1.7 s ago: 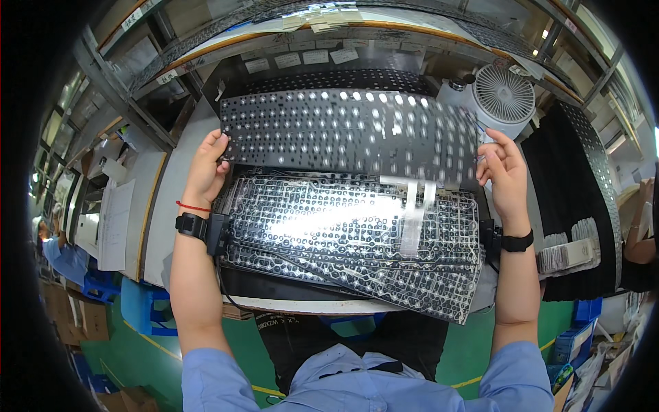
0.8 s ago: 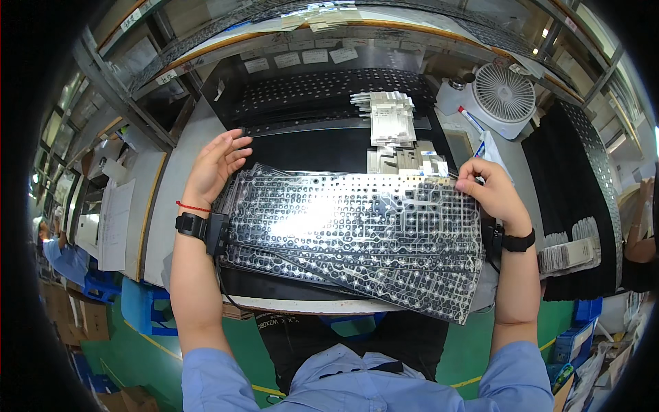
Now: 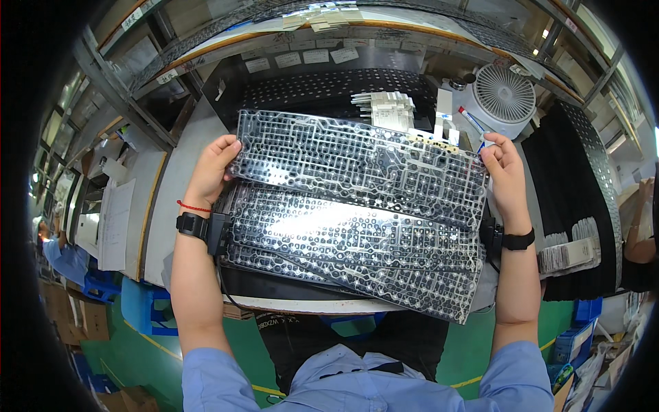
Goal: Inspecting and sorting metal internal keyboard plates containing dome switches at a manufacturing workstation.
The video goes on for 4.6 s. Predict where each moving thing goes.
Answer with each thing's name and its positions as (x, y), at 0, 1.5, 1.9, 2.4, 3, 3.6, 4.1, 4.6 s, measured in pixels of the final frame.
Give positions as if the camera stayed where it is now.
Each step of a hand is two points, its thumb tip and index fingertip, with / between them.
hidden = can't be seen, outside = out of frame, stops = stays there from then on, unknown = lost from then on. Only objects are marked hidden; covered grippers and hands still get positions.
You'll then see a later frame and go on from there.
perforated keyboard circuit sheet: (360, 165) (359, 150) (342, 108) (326, 86) stops
perforated keyboard circuit sheet: (352, 231) (352, 231) (352, 231) (355, 223) (362, 168) (355, 153) (358, 143) (359, 135)
left hand: (238, 143)/(244, 145) (237, 144)/(244, 137) (221, 135)/(229, 129) (220, 132)/(232, 127) (238, 142)/(250, 145) (230, 135)/(237, 139) (225, 135)/(233, 139) (220, 133)/(231, 137)
right hand: (484, 148)/(482, 139) (480, 153)/(483, 130) (484, 150)/(484, 131) (454, 222)/(462, 201) (469, 165)/(469, 164) (478, 151)/(476, 165) (486, 146)/(481, 159) (494, 143)/(485, 153)

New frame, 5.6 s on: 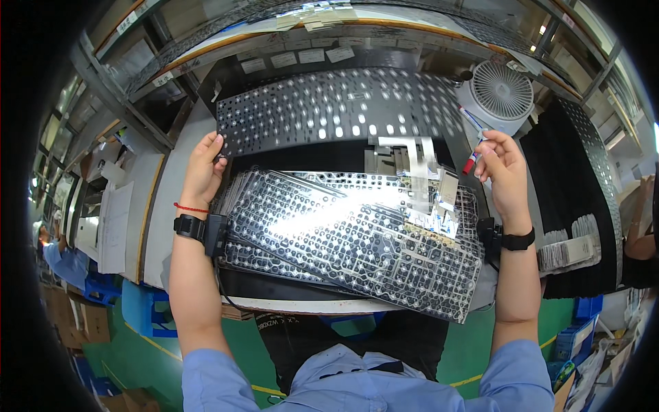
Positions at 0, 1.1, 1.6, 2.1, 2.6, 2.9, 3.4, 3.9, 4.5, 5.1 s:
perforated keyboard circuit sheet: (340, 107) (322, 88) (322, 88) (322, 88) (322, 88) (322, 88) (322, 88) (322, 88) (322, 88) hidden
perforated keyboard circuit sheet: (356, 241) (372, 227) (366, 219) (349, 177) (355, 178) (357, 171) (360, 170) (353, 149) (358, 150) (345, 117)
left hand: (219, 136)/(227, 131) (237, 144)/(251, 136) (252, 168)/(262, 154) (228, 139)/(237, 133) (234, 143)/(244, 144) (235, 144)/(244, 148) (239, 145)/(247, 147) (229, 136)/(235, 139) (232, 136)/(240, 131) (221, 137)/(229, 131)
right hand: (482, 149)/(481, 137) (483, 154)/(480, 150) (488, 151)/(483, 144) (459, 177)/(454, 153) (464, 164)/(460, 161) (466, 160)/(462, 159) (472, 153)/(469, 155) (477, 147)/(468, 153) (485, 147)/(482, 133) (485, 146)/(484, 127)

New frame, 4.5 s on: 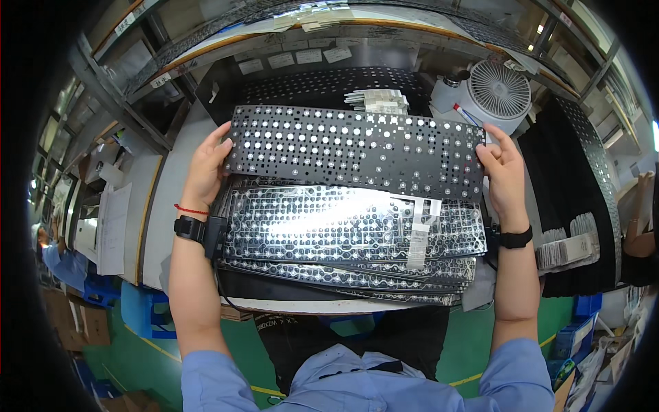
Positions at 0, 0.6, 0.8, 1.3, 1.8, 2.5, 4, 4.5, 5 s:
perforated keyboard circuit sheet: (355, 149) (342, 117) (319, 87) (319, 87) (319, 87) (319, 87) hidden hidden hidden
perforated keyboard circuit sheet: (353, 224) (353, 224) (353, 224) (357, 217) (368, 196) (360, 168) (329, 90) (318, 89) (318, 89)
perforated keyboard circuit sheet: hidden hidden hidden hidden (352, 241) (352, 241) (352, 241) (351, 225) (365, 203)
left hand: (228, 137)/(236, 132) (217, 138)/(225, 132) (207, 129)/(216, 121) (221, 136)/(234, 132) (228, 142)/(245, 140) (236, 149)/(242, 151) (214, 137)/(221, 129) (218, 136)/(229, 130) (227, 139)/(241, 135)
right hand: (482, 146)/(479, 132) (483, 145)/(481, 125) (465, 159)/(462, 144) (456, 175)/(455, 177) (476, 148)/(473, 152) (489, 139)/(483, 141) (476, 147)/(472, 136) (451, 202)/(459, 199) (465, 162)/(465, 164)

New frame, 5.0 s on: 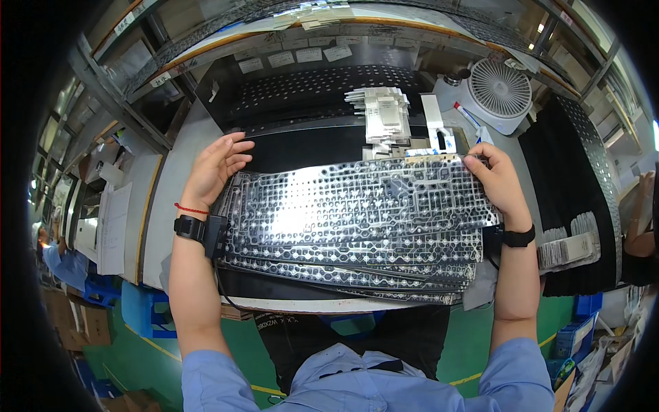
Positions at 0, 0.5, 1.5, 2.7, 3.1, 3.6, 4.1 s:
perforated keyboard circuit sheet: (366, 201) (360, 169) (355, 145) (429, 190) (433, 201) (430, 216) (440, 207)
left hand: (228, 138)/(242, 135) (238, 147)/(245, 149) (224, 140)/(232, 136) (318, 295)/(314, 274) (344, 311)/(328, 266) (382, 295)/(379, 228) (383, 382)/(390, 362)
right hand: (465, 161)/(466, 163) (479, 144)/(472, 148) (482, 143)/(473, 143) (474, 153)/(466, 130) (459, 157)/(450, 144) (447, 167)/(436, 159) (445, 163)/(435, 158)

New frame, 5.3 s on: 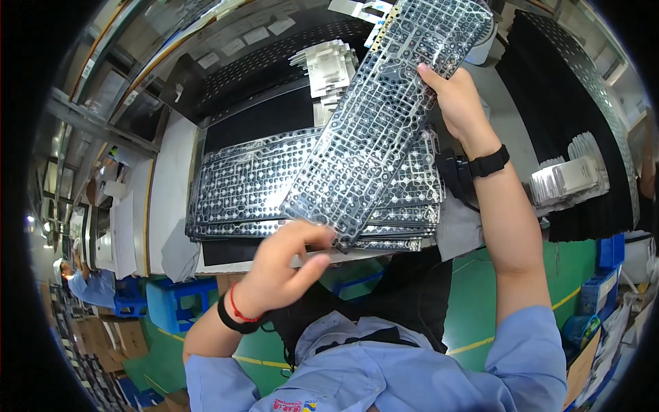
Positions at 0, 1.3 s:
left hand: (328, 261)/(327, 239) (336, 273)/(351, 230)

